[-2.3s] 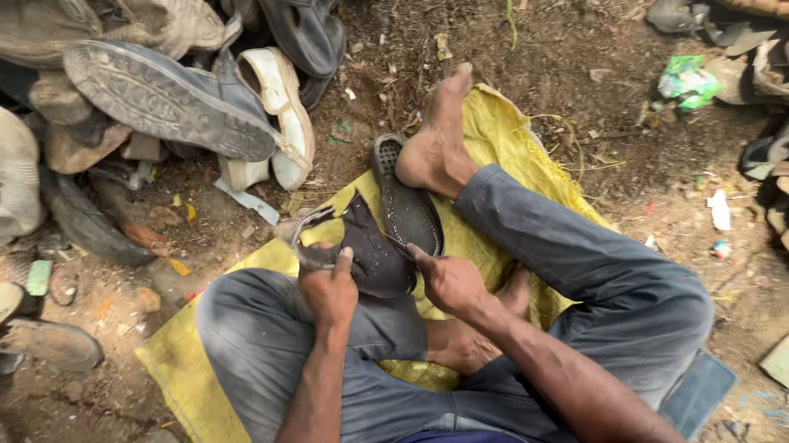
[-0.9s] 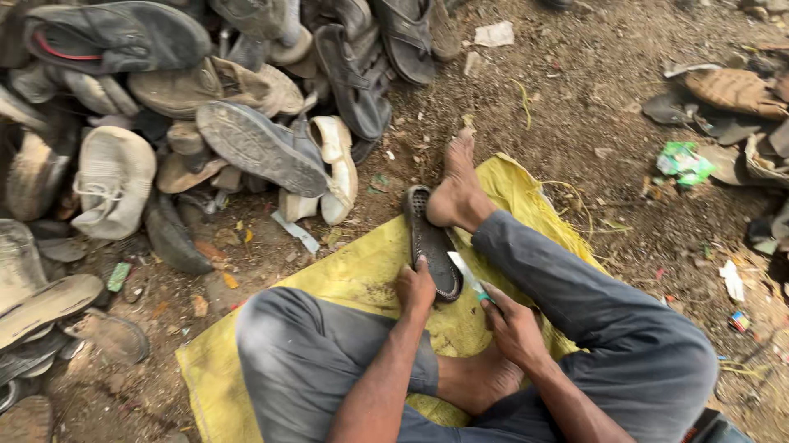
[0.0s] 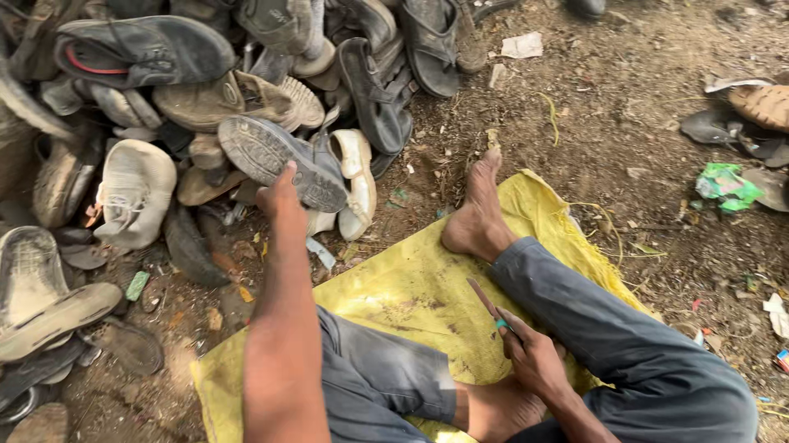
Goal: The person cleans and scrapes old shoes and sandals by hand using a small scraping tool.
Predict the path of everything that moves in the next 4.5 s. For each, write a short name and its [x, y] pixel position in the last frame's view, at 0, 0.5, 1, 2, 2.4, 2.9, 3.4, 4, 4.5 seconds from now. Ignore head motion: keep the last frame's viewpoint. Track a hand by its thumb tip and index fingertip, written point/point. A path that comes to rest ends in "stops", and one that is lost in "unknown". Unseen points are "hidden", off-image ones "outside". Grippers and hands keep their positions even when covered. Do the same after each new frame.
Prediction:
small knife with teal-banded handle: [493, 313] [497, 297] [490, 319] [489, 351] [450, 277] [445, 264] [456, 297] [444, 295] [438, 320]
gray sandal with treaded sole: [284, 164] [413, 270] [411, 275] [421, 270] [428, 272] [425, 264] [420, 266] [422, 262] [435, 268]
left hand: [290, 166]/[277, 175] [434, 300]/[421, 275] [420, 289]/[411, 270] [430, 277]/[425, 280] [443, 287]/[431, 277] [429, 269]/[428, 271] [423, 281]/[426, 275] [424, 277]/[425, 273] [435, 278]/[434, 274]
right hand: [503, 333]/[501, 312] [507, 323]/[505, 302] [500, 344]/[499, 317] [495, 374]/[493, 346] [460, 296]/[467, 290] [455, 279]/[462, 283] [467, 315]/[471, 315] [449, 308]/[451, 321] [439, 329]/[444, 339]

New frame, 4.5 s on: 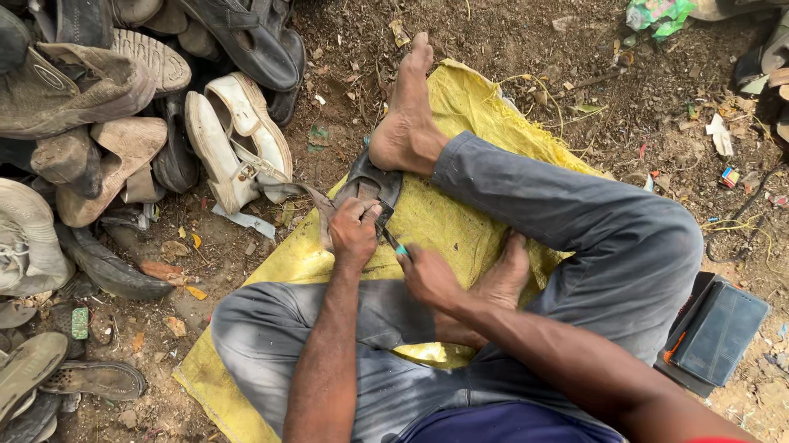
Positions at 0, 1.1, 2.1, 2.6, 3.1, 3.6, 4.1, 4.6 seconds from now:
small knife with teal-banded handle: [396, 245] [415, 245] [445, 281] [443, 234] [441, 250] [432, 248] [434, 243] [429, 216]
gray sandal with treaded sole: [366, 199] [386, 212] [414, 206] [412, 193] [413, 188] [412, 181] [416, 192] [369, 201]
left hand: [377, 206]/[375, 202] [418, 223]/[405, 222] [446, 191]/[435, 206] [442, 179]/[431, 190] [426, 163]/[421, 171] [421, 155]/[423, 157] [424, 234]/[416, 214] [415, 208]/[411, 208]
right hand: [399, 254]/[409, 260] [415, 251]/[424, 256] [442, 290]/[450, 292] [441, 242]/[444, 260] [432, 258]/[434, 279] [425, 253]/[424, 267] [425, 241]/[422, 257] [424, 217]/[429, 234]

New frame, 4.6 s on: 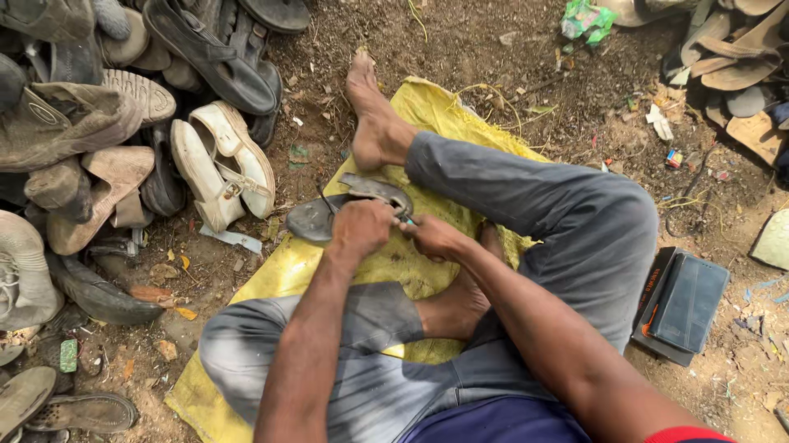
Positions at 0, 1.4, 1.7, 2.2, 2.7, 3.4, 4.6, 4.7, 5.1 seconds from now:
small knife with teal-banded handle: [406, 221] [375, 221] [379, 234] [366, 244] [379, 242] [350, 217] [364, 253] [371, 256] [428, 238]
gray sandal with treaded sole: [348, 213] [340, 203] [342, 201] [339, 209] [339, 229] [324, 224] [333, 222] [337, 228] [338, 232]
left hand: [391, 214]/[387, 216] [379, 192]/[375, 191] [376, 190]/[373, 190] [370, 185]/[364, 186] [362, 220]/[356, 223] [338, 207]/[329, 212] [346, 249]/[306, 221] [357, 253]/[300, 221] [367, 259]/[337, 245]
right hand: [401, 223]/[407, 239] [367, 228]/[374, 243] [372, 243]/[378, 261] [364, 250]/[368, 264] [374, 245]/[384, 255] [352, 221]/[362, 225] [370, 263]/[382, 260] [375, 263]/[387, 259] [439, 255]/[447, 251]

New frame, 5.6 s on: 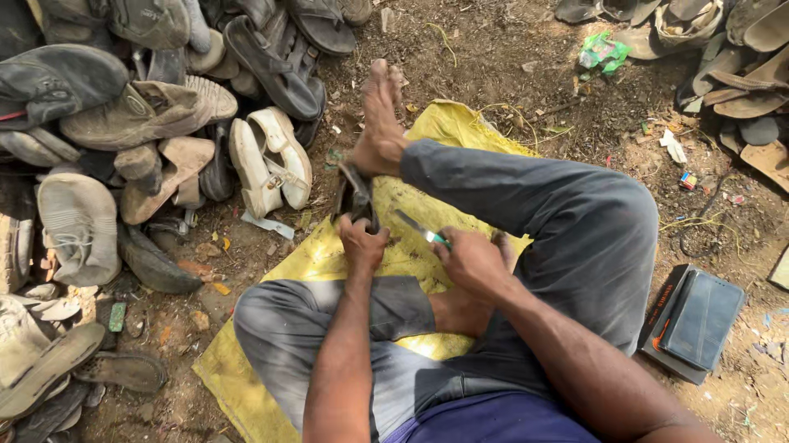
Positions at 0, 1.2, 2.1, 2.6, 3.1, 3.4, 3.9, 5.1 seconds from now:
small knife with teal-banded handle: [423, 230] [382, 215] [378, 206] [363, 207] [370, 205] [380, 216] stops
left hand: [385, 226]/[371, 227] [362, 208]/[360, 219] stops
right hand: [433, 242]/[443, 242] [391, 220]/[395, 231] [387, 212]/[392, 216] [373, 209]/[378, 212] [379, 210]/[384, 210] [386, 221]/[386, 222] [390, 216]/[393, 218] [402, 228]/[404, 235]

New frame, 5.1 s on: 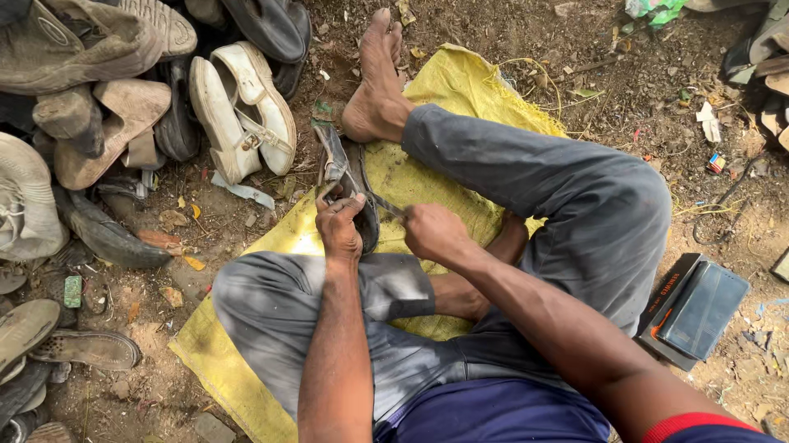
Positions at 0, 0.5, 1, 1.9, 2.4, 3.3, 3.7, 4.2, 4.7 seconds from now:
small knife with teal-banded handle: [391, 209] [399, 229] [407, 250] [393, 218] [397, 207] [403, 214] [410, 228] [414, 248] [405, 254]
gray sandal with treaded sole: [354, 197] [357, 199] [362, 197] [357, 206] [357, 201] [359, 176] [362, 179] stops
left hand: [360, 202]/[361, 205] [366, 201]/[366, 204] [366, 202]/[369, 202] [364, 182]/[367, 209] [349, 178]/[364, 204] [338, 178]/[347, 211] [342, 178]/[348, 211] [346, 178]/[350, 213] [349, 185]/[356, 201]
right hand: [412, 226]/[413, 232] [416, 238]/[416, 242] [417, 255]/[423, 258] [396, 220]/[401, 221] [402, 212]/[405, 212] [410, 217]/[423, 228] [411, 229]/[423, 241] [417, 256]/[431, 262] [410, 263]/[419, 269]

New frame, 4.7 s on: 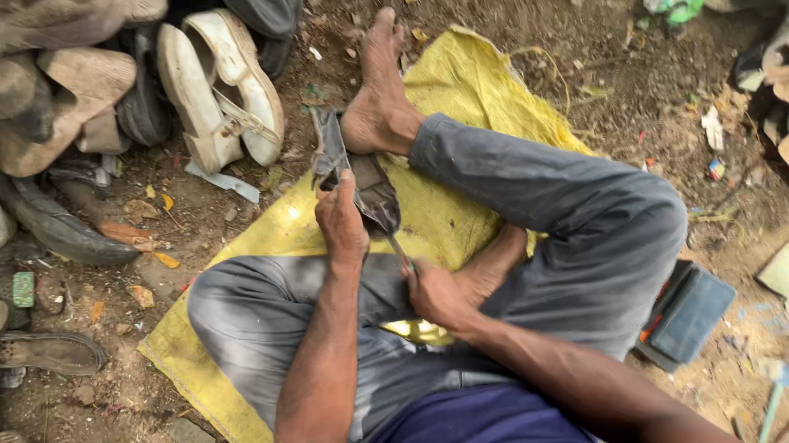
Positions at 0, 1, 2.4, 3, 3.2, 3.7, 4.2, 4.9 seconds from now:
small knife with teal-banded handle: [401, 255] [335, 184] [356, 219] [415, 238] [410, 227] [415, 208] [374, 222] [372, 214]
gray sandal with treaded sole: [369, 185] [347, 189] [369, 181] [370, 177] [370, 177] [364, 182] [340, 197] [342, 200]
gray-brown sandal upper with straps: hidden [290, 194] [297, 202] [269, 256] [226, 180] hidden hidden hidden
left hand: [345, 181]/[352, 197] [324, 208]/[284, 214] [333, 209]/[326, 221] [305, 231]/[267, 231] [266, 159]/[262, 161] [372, 177]/[358, 161] [358, 191]/[332, 182] [341, 191]/[329, 185]
right hand: [406, 265]/[415, 271] [361, 198]/[344, 182] [388, 232]/[383, 230] [445, 262]/[429, 253] [431, 250]/[420, 235] [422, 217]/[412, 201] [395, 239]/[389, 232] [398, 236]/[379, 212]

